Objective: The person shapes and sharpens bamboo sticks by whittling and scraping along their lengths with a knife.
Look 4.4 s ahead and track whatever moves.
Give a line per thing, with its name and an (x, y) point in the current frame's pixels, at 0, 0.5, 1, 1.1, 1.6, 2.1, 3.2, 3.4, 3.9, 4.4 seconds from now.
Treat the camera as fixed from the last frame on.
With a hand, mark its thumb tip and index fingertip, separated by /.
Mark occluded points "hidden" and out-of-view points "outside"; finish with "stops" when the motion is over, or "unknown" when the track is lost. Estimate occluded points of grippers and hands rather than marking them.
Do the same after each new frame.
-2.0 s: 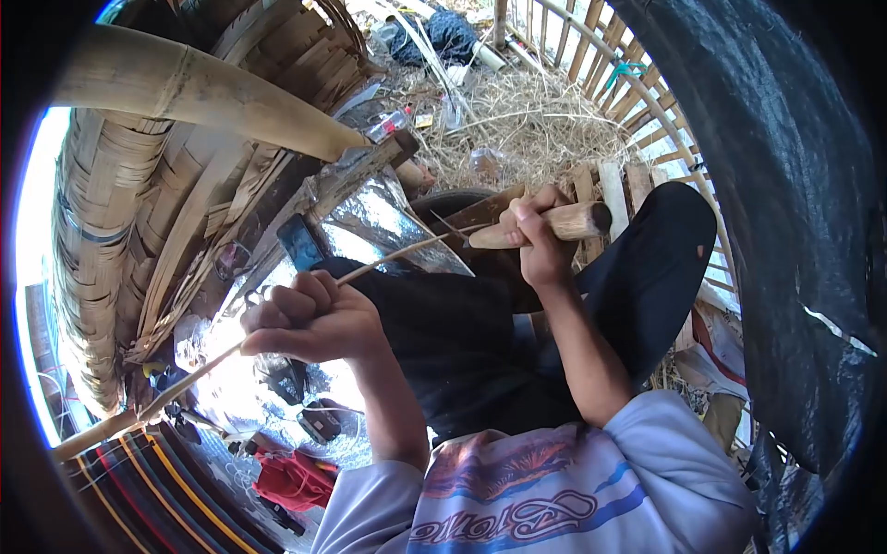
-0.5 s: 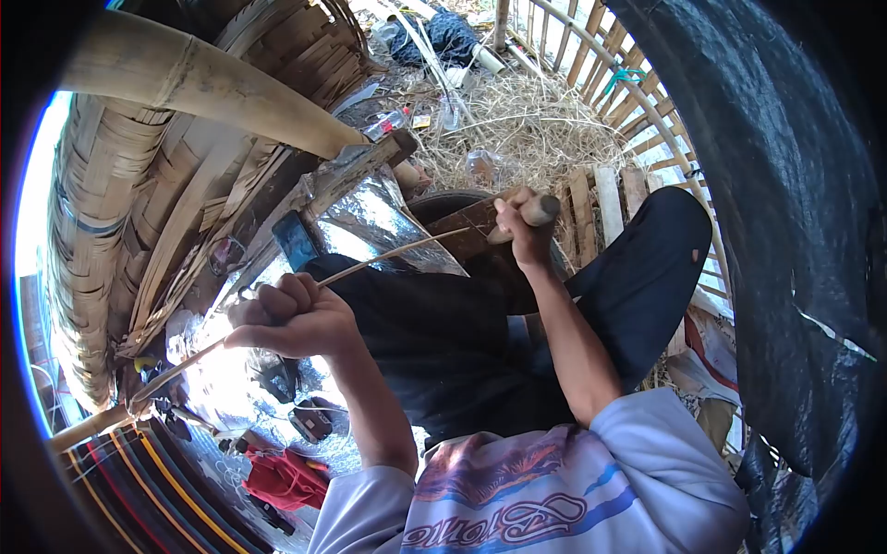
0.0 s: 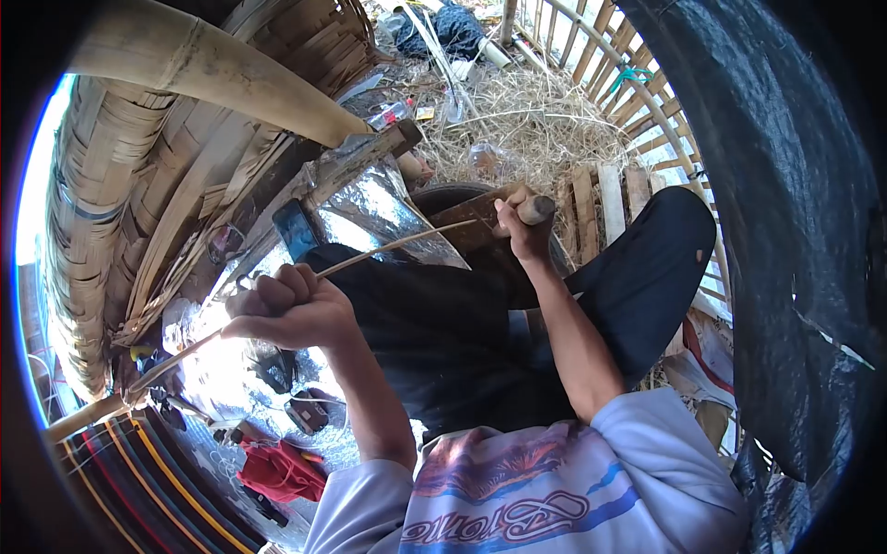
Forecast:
thin bamboo stick: (322, 274) (323, 272) (320, 284) (323, 293) (348, 340) (347, 347) (342, 344) stops
wooden-handled knife: (517, 219) (514, 217) (514, 223) (519, 222) (517, 231) (518, 229) (511, 234) stops
left hand: (218, 338)/(264, 316) (218, 331)/(264, 306) (220, 352)/(264, 326) (228, 368)/(270, 338) (277, 430)/(311, 393) stops
right hand: (492, 204)/(503, 219) (492, 205)/(504, 217) (496, 213)/(508, 224) (501, 211)/(514, 224) (494, 222)/(506, 233) (500, 215)/(511, 228) (486, 224)/(499, 235) (481, 224)/(496, 236) (482, 222)/(495, 233) (491, 215)/(503, 227)

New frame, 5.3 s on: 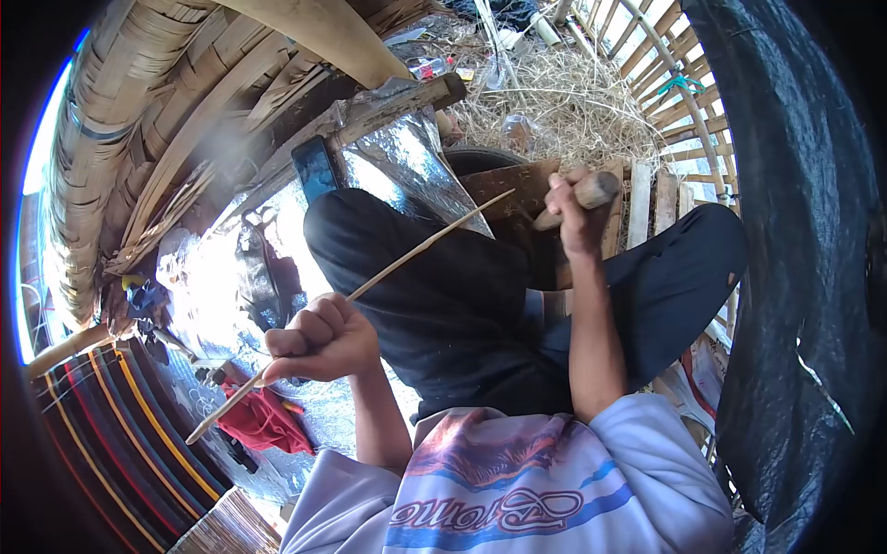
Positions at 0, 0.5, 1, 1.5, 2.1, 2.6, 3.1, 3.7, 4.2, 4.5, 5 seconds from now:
thin bamboo stick: (352, 296) (469, 344) (483, 348) (483, 346) (477, 345) (468, 342) (463, 337) (461, 333) (453, 329) (449, 327) (442, 324)
wooden-handled knife: (565, 204) (587, 220) (612, 347) (582, 283) (588, 307) (587, 266) (598, 275) (559, 240) (568, 229) (560, 238) (554, 248)
left hand: (263, 383)/(304, 346) (440, 490)/(462, 425) (480, 484)/(476, 427) (477, 487)/(476, 426) (473, 495)/(484, 425) (453, 486)/(464, 419) (439, 486)/(456, 415) (426, 479)/(449, 411) unknown
right hand: (555, 178)/(565, 192) (609, 201)/(613, 202) (709, 396)/(694, 378) (629, 305)/(625, 301) (639, 324)/(634, 318) (617, 277)/(616, 279) (624, 274)/(620, 277) (553, 236)/(567, 244) (562, 218)/(573, 229) (552, 227)/(565, 237) (542, 225)/(552, 242)

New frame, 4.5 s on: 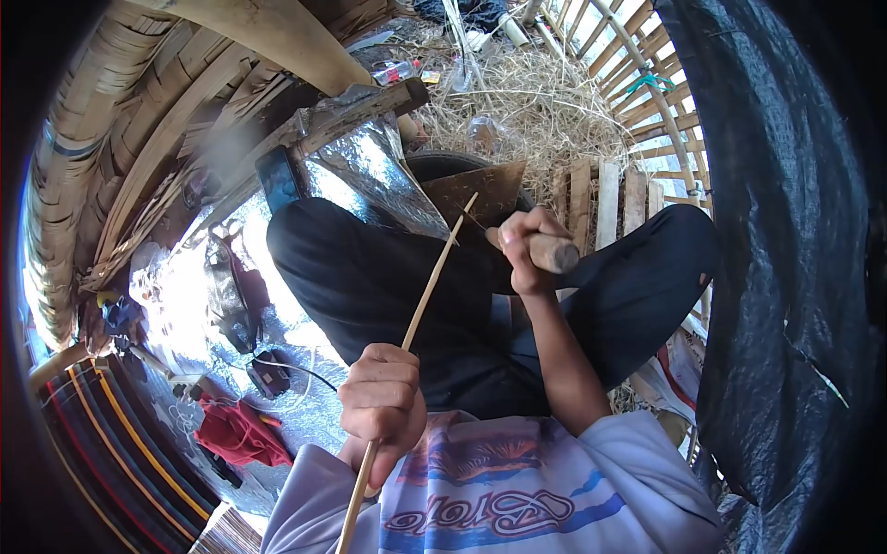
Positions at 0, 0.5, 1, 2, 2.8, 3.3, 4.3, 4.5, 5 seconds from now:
thin bamboo stick: (406, 343) (399, 341) (341, 305) (344, 284) (331, 269) (309, 166) (386, 74) (388, 227) (328, 290)
wooden-handled knife: (521, 245) (517, 255) (569, 267) (517, 231) (521, 218) (518, 214) (633, 229) (623, 228) (615, 224)
left hand: (368, 487)/(397, 417) (360, 486)/(390, 414) (257, 414)/(302, 363) (257, 385)/(316, 329) (238, 355)/(302, 305) (262, 162)/(318, 172) (400, 78)/(419, 69) (395, 218)/(402, 194) (357, 288)/(383, 272)
right hand: (513, 235)/(526, 245) (504, 232)/(515, 249) (617, 246)/(616, 255) (510, 209)/(519, 225) (504, 193)/(511, 207) (499, 196)/(507, 207) (643, 202)/(645, 217) (626, 199)/(631, 216) (625, 190)/(629, 206)

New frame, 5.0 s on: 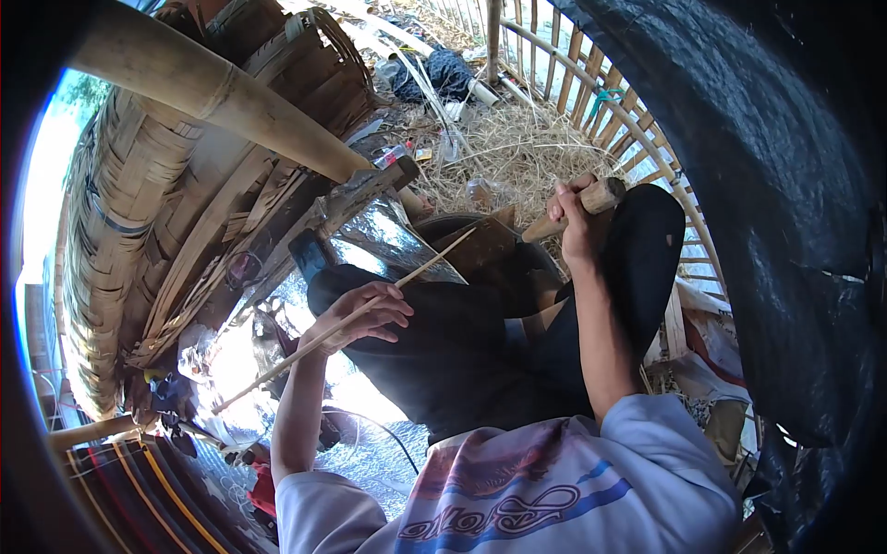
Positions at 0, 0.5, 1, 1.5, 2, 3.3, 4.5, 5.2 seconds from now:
thin bamboo stick: (358, 312) (329, 286) (337, 253) (352, 210) (364, 209) (394, 208) (367, 219) (365, 219)
wooden-handled knife: (561, 215) (559, 218) (561, 214) (554, 214) (553, 213) (558, 198) (505, 222) (518, 205)
left hand: (377, 304)/(398, 297) (375, 260)/(374, 263) (415, 215)/(418, 217) (287, 191)/(342, 185) (229, 191)/(306, 207) (258, 266)/(331, 247) (246, 290)/(310, 254) (243, 284)/(308, 256)
right hand: (559, 187)/(567, 197) (552, 189)/(560, 201) (548, 188)/(555, 199) (540, 187)/(545, 201) (537, 186)/(542, 201) (567, 170)/(579, 182) (495, 205)/(507, 216) (514, 192)/(526, 202)

